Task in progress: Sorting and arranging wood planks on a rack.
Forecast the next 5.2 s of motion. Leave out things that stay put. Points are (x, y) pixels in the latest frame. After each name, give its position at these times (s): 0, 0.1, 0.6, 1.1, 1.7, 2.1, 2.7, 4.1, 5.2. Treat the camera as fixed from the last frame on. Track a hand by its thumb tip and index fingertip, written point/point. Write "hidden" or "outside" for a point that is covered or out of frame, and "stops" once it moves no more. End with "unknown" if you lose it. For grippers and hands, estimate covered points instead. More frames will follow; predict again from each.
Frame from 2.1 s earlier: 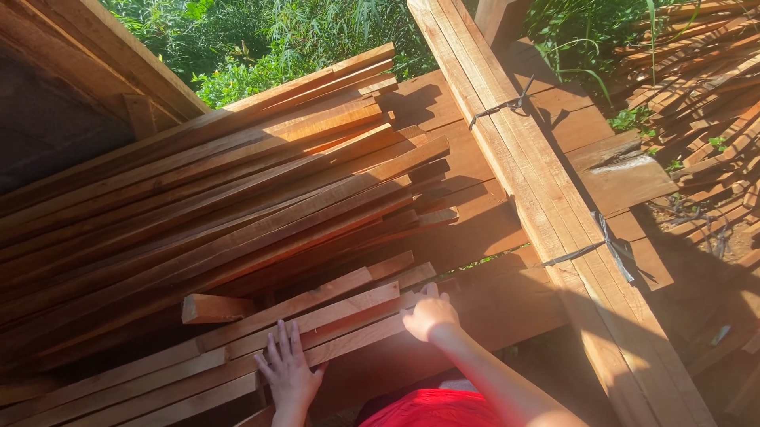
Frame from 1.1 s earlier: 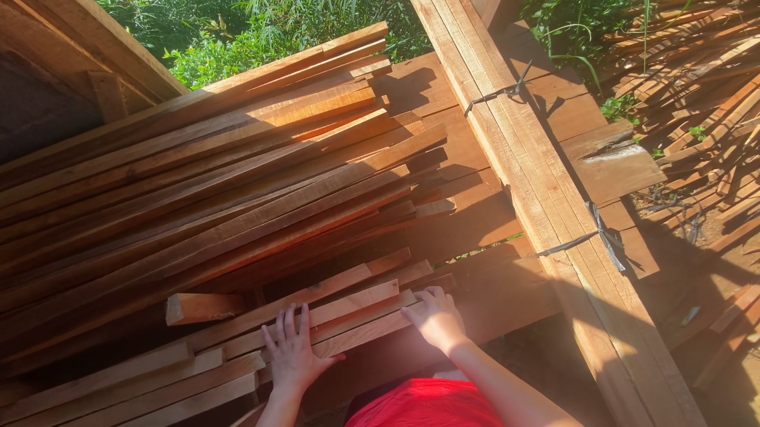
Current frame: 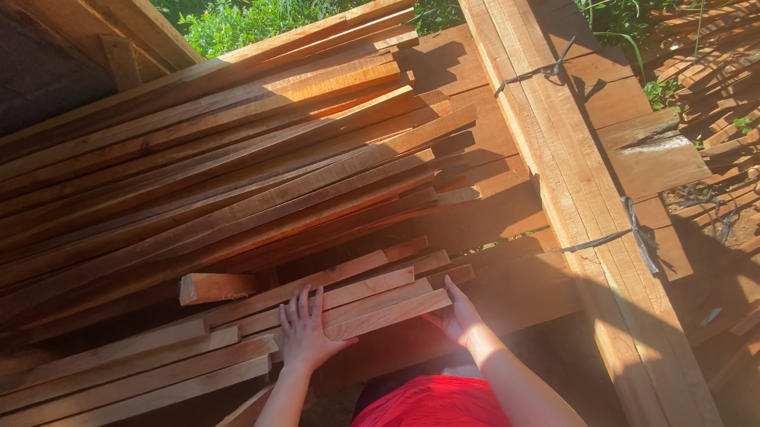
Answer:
long reddish wooden slat with a knot: (271, 298) (271, 298) (271, 298) (271, 298) (271, 298) (261, 299) (265, 297) (309, 291) (309, 291)
long tan wooden slat: (356, 310) (359, 307) (359, 305) (360, 308) (393, 300) stops
long light wooden slat: (374, 320) (377, 319) (376, 317) (372, 322) (405, 315) stops
brown wooden slat: (456, 276) (456, 276) (456, 276) (456, 276) (456, 276) hidden hidden (477, 289) (469, 293)
left hand: (357, 344)/(318, 285) (358, 343)/(318, 285) (357, 340)/(319, 284) (354, 341)/(322, 283) (354, 337)/(327, 282) (352, 341)/(328, 283) (353, 342)/(329, 285) (401, 334)/(366, 273) (386, 334)/(375, 275)
right hand: (447, 278)/(429, 283) (449, 281)/(432, 287) (438, 277)/(424, 283) (433, 290)/(427, 290) (362, 283)/(381, 279) (338, 293)/(355, 266) (345, 298)/(359, 271) (478, 291)/(485, 280) (493, 286)/(493, 275)

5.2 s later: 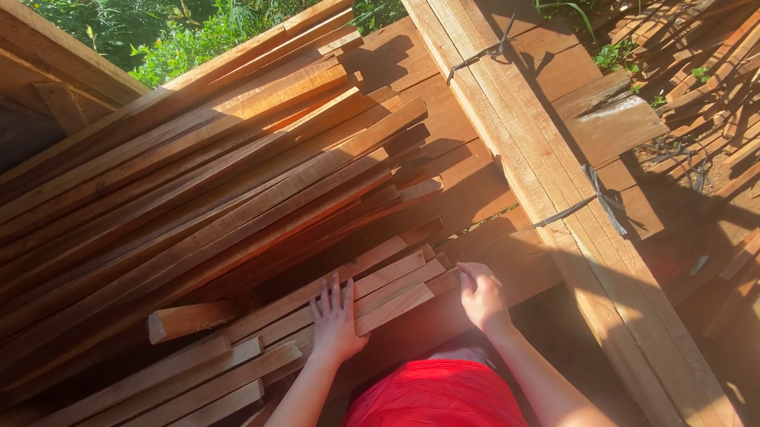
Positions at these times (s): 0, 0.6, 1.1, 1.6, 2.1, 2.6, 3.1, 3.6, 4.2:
long reddish wooden slat with a knot: (285, 302) (285, 302) (285, 302) (276, 302) (260, 296) (260, 296) (253, 299) (261, 299) (268, 300)
dark reddish wooden slat: (422, 232) (422, 232) (422, 232) (422, 232) (414, 242) (394, 259) (391, 257) (402, 253) (400, 259)
left hand: (367, 336)/(347, 278) (372, 333)/(344, 278) (376, 335)/(344, 278) (377, 335)/(340, 279) (377, 334)/(339, 279) (378, 333)/(333, 278) (353, 289)/(317, 265) (367, 269)/(346, 262) (367, 272)/(349, 260)
right hand: (466, 272)/(465, 261) (426, 268)/(428, 259) (412, 267)/(409, 256) (405, 252)/(404, 240) (432, 214)/(432, 222) (407, 231)/(410, 240) (406, 234)/(413, 238) (432, 207)/(414, 219) (422, 217)/(410, 235)

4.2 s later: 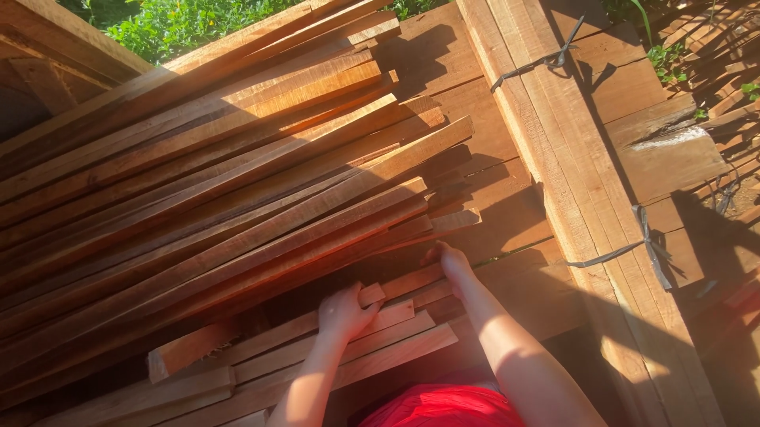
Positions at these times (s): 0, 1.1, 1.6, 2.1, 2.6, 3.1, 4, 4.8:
long reddish wooden slat with a knot: (273, 337) (262, 355) stops
left hand: (380, 301)/(359, 284) (409, 373)/(376, 289) (408, 368)/(379, 290) stops
right hand: (439, 237)/(425, 256) (463, 244)/(446, 262) (455, 248)/(434, 259) (442, 304)/(444, 275) (457, 297)/(459, 279) (450, 299)/(454, 279) (470, 263)/(443, 291) (471, 258)/(436, 286)

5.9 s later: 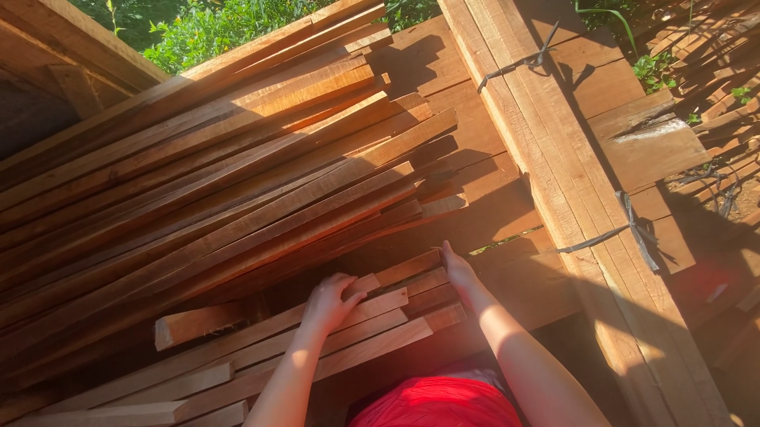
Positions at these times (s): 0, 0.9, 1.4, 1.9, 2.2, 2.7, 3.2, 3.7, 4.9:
long reddish wooden slat with a knot: (261, 330) (305, 310) (296, 317) (277, 326) stops
long pale wooden slat: (362, 312) (362, 312) (327, 316) (357, 320) (360, 321) (352, 327) (357, 323) (376, 307) (366, 310)
long tan wooden slat: (356, 332) (356, 332) (356, 332) (356, 332) (356, 332) (356, 332) (356, 332) (356, 332) (352, 348)
long light wooden slat: (374, 346) (374, 346) (374, 346) (374, 346) (374, 346) (374, 346) (374, 346) (374, 346) (361, 365)
left hand: (364, 293)/(353, 278) (429, 269)/(422, 255) (398, 274)/(395, 257) (374, 364)/(348, 300) (376, 362)/(349, 298) (374, 348)/(331, 293) (368, 336)/(334, 292) (369, 332)/(335, 288) (362, 339)/(336, 293)
right hand: (445, 243)/(438, 249) (447, 237)/(428, 254) (434, 242)/(435, 240) (392, 322)/(401, 285) (392, 311)/(400, 282) (404, 315)/(396, 294) (435, 303)/(429, 283) (452, 237)/(433, 247) (398, 339)/(399, 314)

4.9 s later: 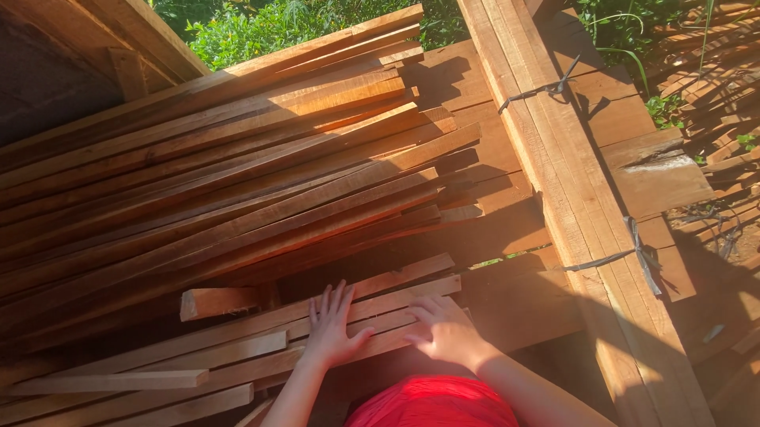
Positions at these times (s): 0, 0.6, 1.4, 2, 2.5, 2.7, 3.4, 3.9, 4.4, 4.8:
long tan wooden slat: (380, 323) (367, 327) (365, 329) (362, 332) (370, 325) (375, 329) (387, 318) stops
long light wooden slat: (386, 342) (369, 342) (370, 342) (369, 345) (375, 339) (384, 342) (402, 331) stops
left hand: (372, 331)/(349, 284) (372, 358)/(350, 290) (364, 366)/(351, 294) (355, 366)/(354, 297) (356, 360)/(351, 295) (362, 364)/(351, 293) (370, 356)/(362, 299) (381, 350)/(364, 315) (381, 354)/(367, 315) (381, 354)/(369, 319)
right hand: (409, 331)/(411, 307) (385, 353)/(380, 315) (385, 355)/(378, 322) (381, 357)/(374, 319) (394, 349)/(386, 312) (415, 347)/(406, 310) (488, 284)/(492, 273) (495, 275)/(476, 283) (491, 271)/(473, 277) (492, 268)/(472, 275)

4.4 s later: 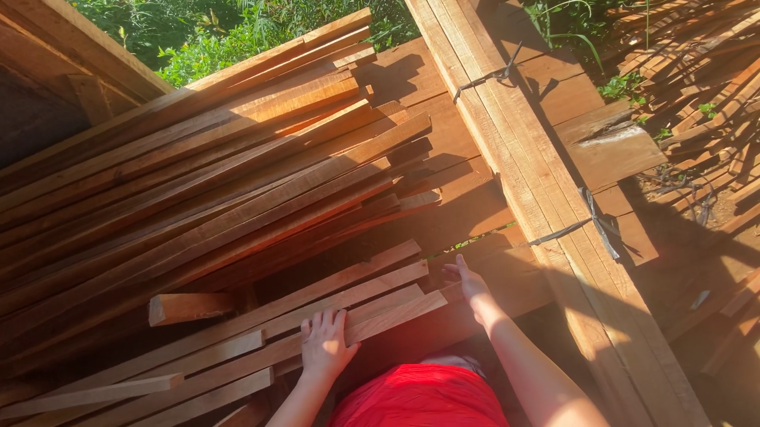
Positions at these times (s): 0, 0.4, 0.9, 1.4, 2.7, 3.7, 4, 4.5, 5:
long tan wooden slat: (363, 312) (365, 313) (371, 316) (388, 308) (382, 304) stops
long light wooden slat: (378, 324) (378, 325) (389, 326) (403, 320) (407, 308) stops
left hand: (356, 348)/(341, 311) (357, 348)/(343, 315) (365, 352)/(350, 320) (381, 344)/(366, 308) (383, 341)/(360, 283) (380, 335)/(360, 285) stops
right hand: (459, 258)/(444, 267) (459, 255)/(444, 265) (466, 253)/(444, 262) (463, 254)/(433, 273) (418, 233)/(422, 246) (489, 228)/(478, 232) (482, 304)/(476, 288) (455, 318)/(459, 291) (437, 318)/(443, 291)

